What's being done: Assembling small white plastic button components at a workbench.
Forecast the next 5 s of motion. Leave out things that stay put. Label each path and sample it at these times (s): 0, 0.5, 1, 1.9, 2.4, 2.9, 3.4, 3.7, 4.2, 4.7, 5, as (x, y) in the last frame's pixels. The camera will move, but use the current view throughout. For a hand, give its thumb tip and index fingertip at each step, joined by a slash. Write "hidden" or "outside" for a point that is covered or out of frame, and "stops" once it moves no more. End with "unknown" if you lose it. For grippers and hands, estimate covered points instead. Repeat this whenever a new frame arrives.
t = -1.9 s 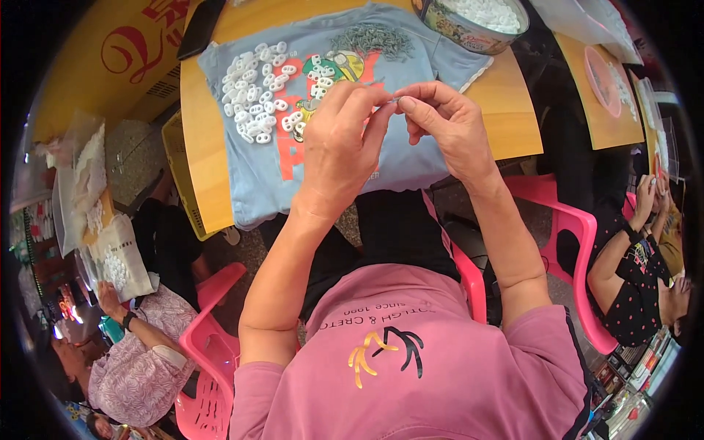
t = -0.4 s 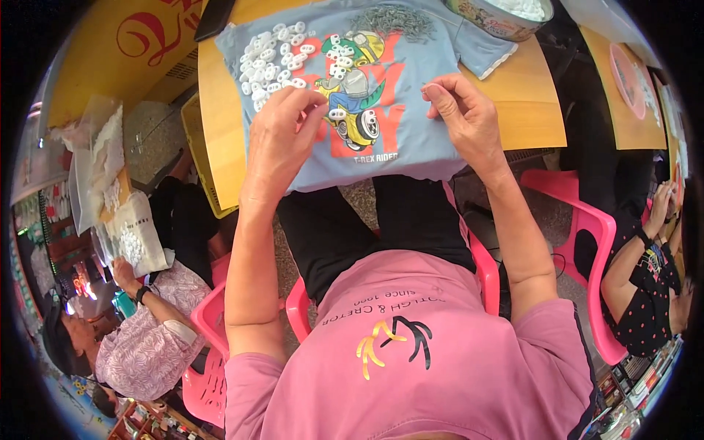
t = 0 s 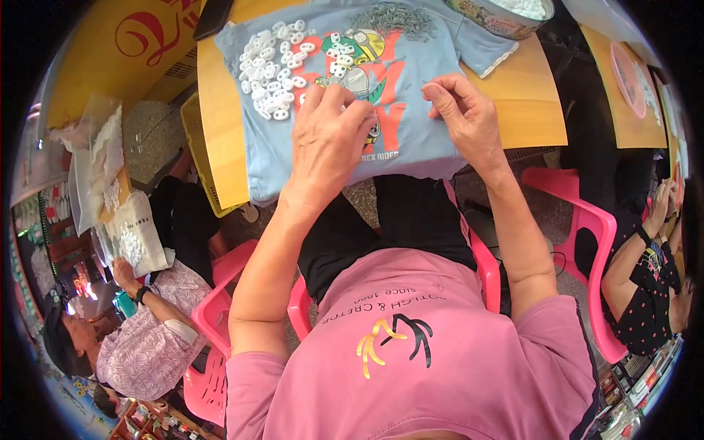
small white two-hole plastic insert: (347, 105) (360, 96) (366, 108) (351, 105) (354, 111) (354, 110) (356, 107) (346, 120) (348, 160) (326, 149) (298, 151)
tiny metal spring clip: hidden hidden hidden (366, 104) (368, 99) (366, 96) (361, 109) (358, 116) (337, 128) (317, 140) (307, 147)
left hand: (369, 120)/(367, 108) (364, 101)/(363, 94) (361, 113)/(360, 97) (346, 114)/(348, 104) (354, 121)/(353, 113) (354, 119)/(357, 114) (354, 112)/(356, 113) (342, 125)/(347, 124) (346, 166)/(348, 163) (327, 154)/(329, 152) (297, 157)/(301, 153)
right hand: (429, 91)/(427, 91) (413, 93)/(411, 91) (384, 105)/(380, 97) (382, 96)/(375, 96) (378, 98)/(372, 101) (372, 98)/(370, 101) (368, 96)/(371, 102) (369, 111)/(372, 106) (362, 158)/(365, 151) (344, 144)/(346, 139) (342, 119)/(351, 105)

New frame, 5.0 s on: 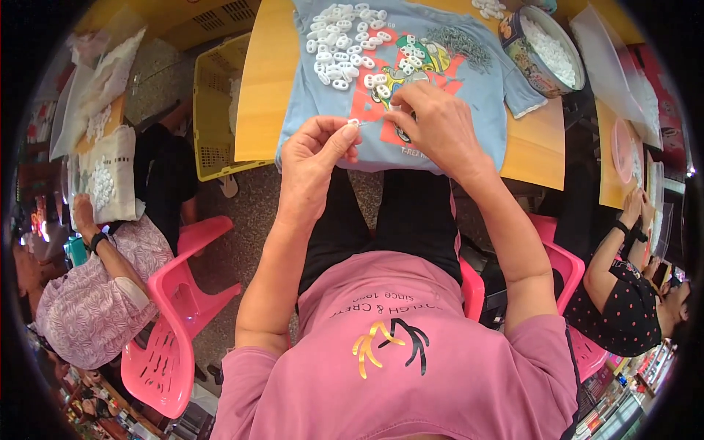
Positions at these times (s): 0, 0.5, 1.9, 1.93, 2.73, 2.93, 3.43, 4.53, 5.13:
small white two-hole plastic insert: (353, 123) (375, 117) (397, 116) (397, 116) (401, 113) (399, 110) (397, 110) (395, 111) (388, 110)
white oval plastic button shell: (400, 103) (404, 96) (423, 104) (423, 104) (417, 103) (413, 104) (413, 104) (406, 105) (391, 108)
left hand: (353, 128)/(353, 127) (372, 122)/(373, 120) (398, 122)/(399, 117) (398, 122)/(399, 117) (401, 118)/(398, 116) (399, 118)/(396, 112) (397, 118)/(394, 113) (397, 116)/(394, 115) (388, 117)/(388, 117)
right hand: (395, 111)/(406, 102) (413, 96)/(401, 86) (428, 112)/(417, 88) (428, 113)/(417, 90) (430, 107)/(424, 96) (426, 109)/(421, 98) (427, 107)/(422, 97) (417, 111)/(416, 99) (400, 115)/(398, 103)

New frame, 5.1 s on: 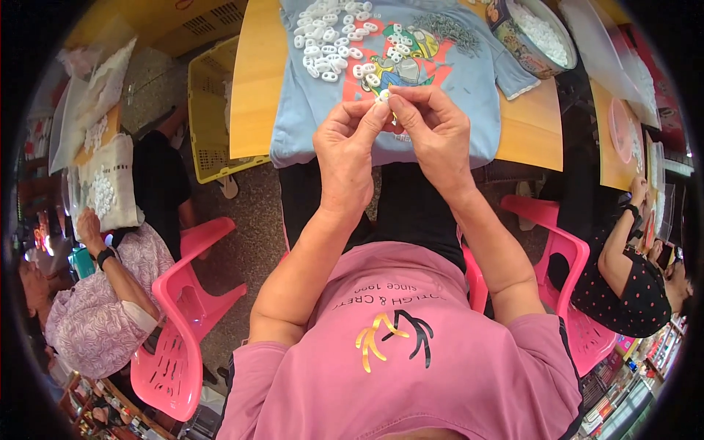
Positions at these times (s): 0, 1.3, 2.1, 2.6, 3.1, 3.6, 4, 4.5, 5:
white oval plastic button shell: (385, 95) (367, 124) hidden hidden hidden hidden hidden hidden hidden
small white two-hole plastic insert: hidden (408, 47) hidden hidden (411, 69) (421, 84) (420, 100) (438, 107) (422, 91)
left hand: (383, 104)/(383, 105) (370, 133)/(393, 123) (214, 87)/(197, 75) (317, 85)/(310, 62) (398, 85)/(398, 73) (405, 98)/(405, 86) (405, 108)/(404, 106) (423, 115)/(421, 111) (412, 99)/(408, 96)
right hand: (395, 102)/(392, 91) (389, 126)/(392, 68) (405, 62)/(406, 56) (401, 60)/(403, 53) (416, 66)/(408, 74) (426, 89)/(414, 80) (417, 112)/(417, 107) (439, 115)/(438, 110) (476, 90)/(477, 84)

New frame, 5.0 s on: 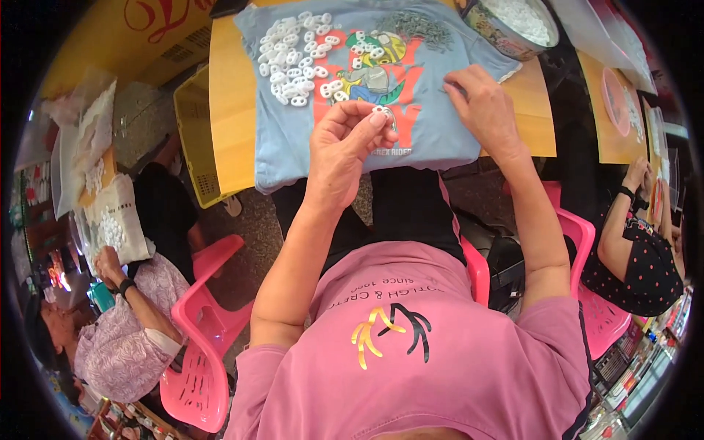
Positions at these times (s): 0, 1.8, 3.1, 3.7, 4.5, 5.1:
small white two-hole plastic insert: (381, 110) (392, 119) (383, 116) (372, 119) (365, 132) (362, 130)
left hand: (379, 114)/(376, 110) (384, 124)/(390, 125) (380, 119)/(381, 117) (376, 118)/(376, 115) (375, 130)/(370, 124) (374, 128)/(370, 123)
right hand: (452, 86)/(453, 78) (401, 124)/(400, 113) (449, 79)/(447, 71) (398, 107)/(390, 106) (393, 112)/(382, 112) (386, 120)/(377, 112)

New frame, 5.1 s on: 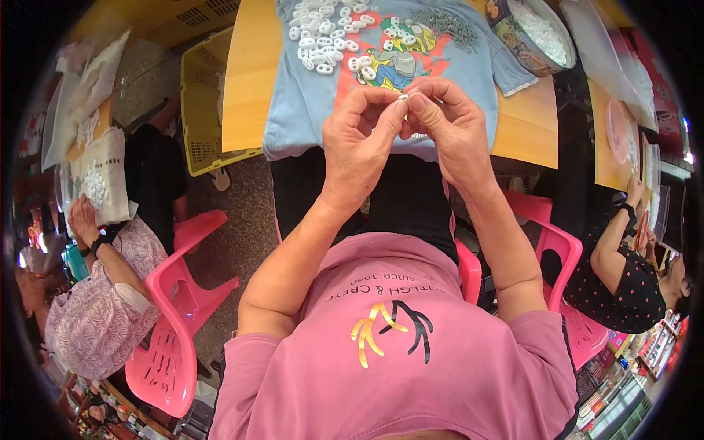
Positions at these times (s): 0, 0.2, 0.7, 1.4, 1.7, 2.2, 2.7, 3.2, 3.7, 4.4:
small white two-hole plastic insert: (403, 98) (400, 97) (405, 104) (393, 100) (397, 103) (400, 111) (336, 106) (343, 93) (346, 93) (360, 92)
white oval plastic button shell: (367, 73) (367, 73) (367, 73) (367, 73) (367, 73) (367, 73) (366, 75) (368, 72) (387, 65) (375, 79)
tiny metal spring clip: (412, 96) (412, 98) (412, 102) (406, 97) (391, 98) (368, 101) (346, 104) (351, 88) hidden hidden
left hand: (404, 104)/(400, 100) (402, 103)/(399, 100) (405, 108)/(403, 105) (392, 101)/(390, 100) (397, 107)/(395, 105) (400, 116)/(396, 114) (336, 109)/(336, 106) (337, 94)/(339, 93) (349, 96)/(346, 95) (361, 96)/(359, 93)
right hand: (418, 99)/(409, 91) (415, 97)/(407, 92) (427, 102)/(429, 92) (423, 100)/(422, 87) (418, 109)/(417, 99) (412, 115)/(416, 113) (376, 73)/(383, 63) (377, 73)/(370, 64) (395, 69)/(383, 58) (388, 86)/(380, 68)

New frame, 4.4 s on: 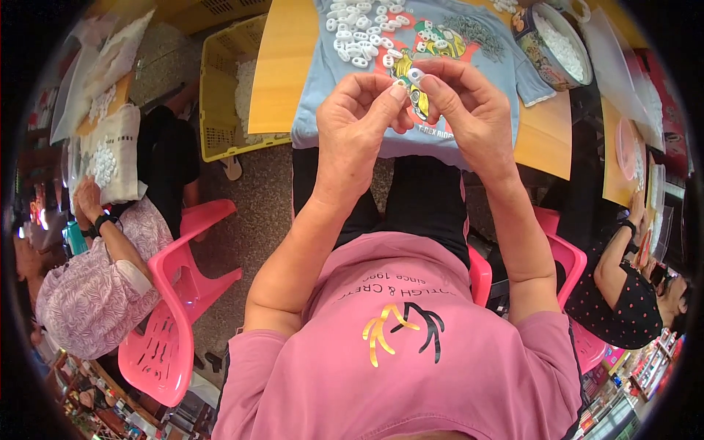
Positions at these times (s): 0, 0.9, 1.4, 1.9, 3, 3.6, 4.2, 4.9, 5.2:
white oval plastic button shell: (415, 75) (414, 80) (416, 85) (418, 87) (398, 99) (294, 71) hidden hidden hidden
small white two-hole plastic insert: hidden hidden hidden hidden hidden hidden (420, 50) (429, 88) (429, 106)
left hand: (402, 89)/(398, 86) (405, 91)/(399, 93) (405, 96)/(399, 99) (407, 99)/(400, 101) (398, 107)/(411, 97) (303, 78)/(301, 62) (322, 78)/(308, 53) (421, 92)/(423, 81) (422, 110)/(424, 98)
right hand: (427, 83)/(419, 66) (425, 88)/(414, 74) (424, 94)/(412, 81) (425, 95)/(422, 75) (415, 102)/(410, 60) (423, 79)/(412, 71) (424, 50)/(425, 44) (438, 80)/(431, 95) (438, 100)/(428, 113)

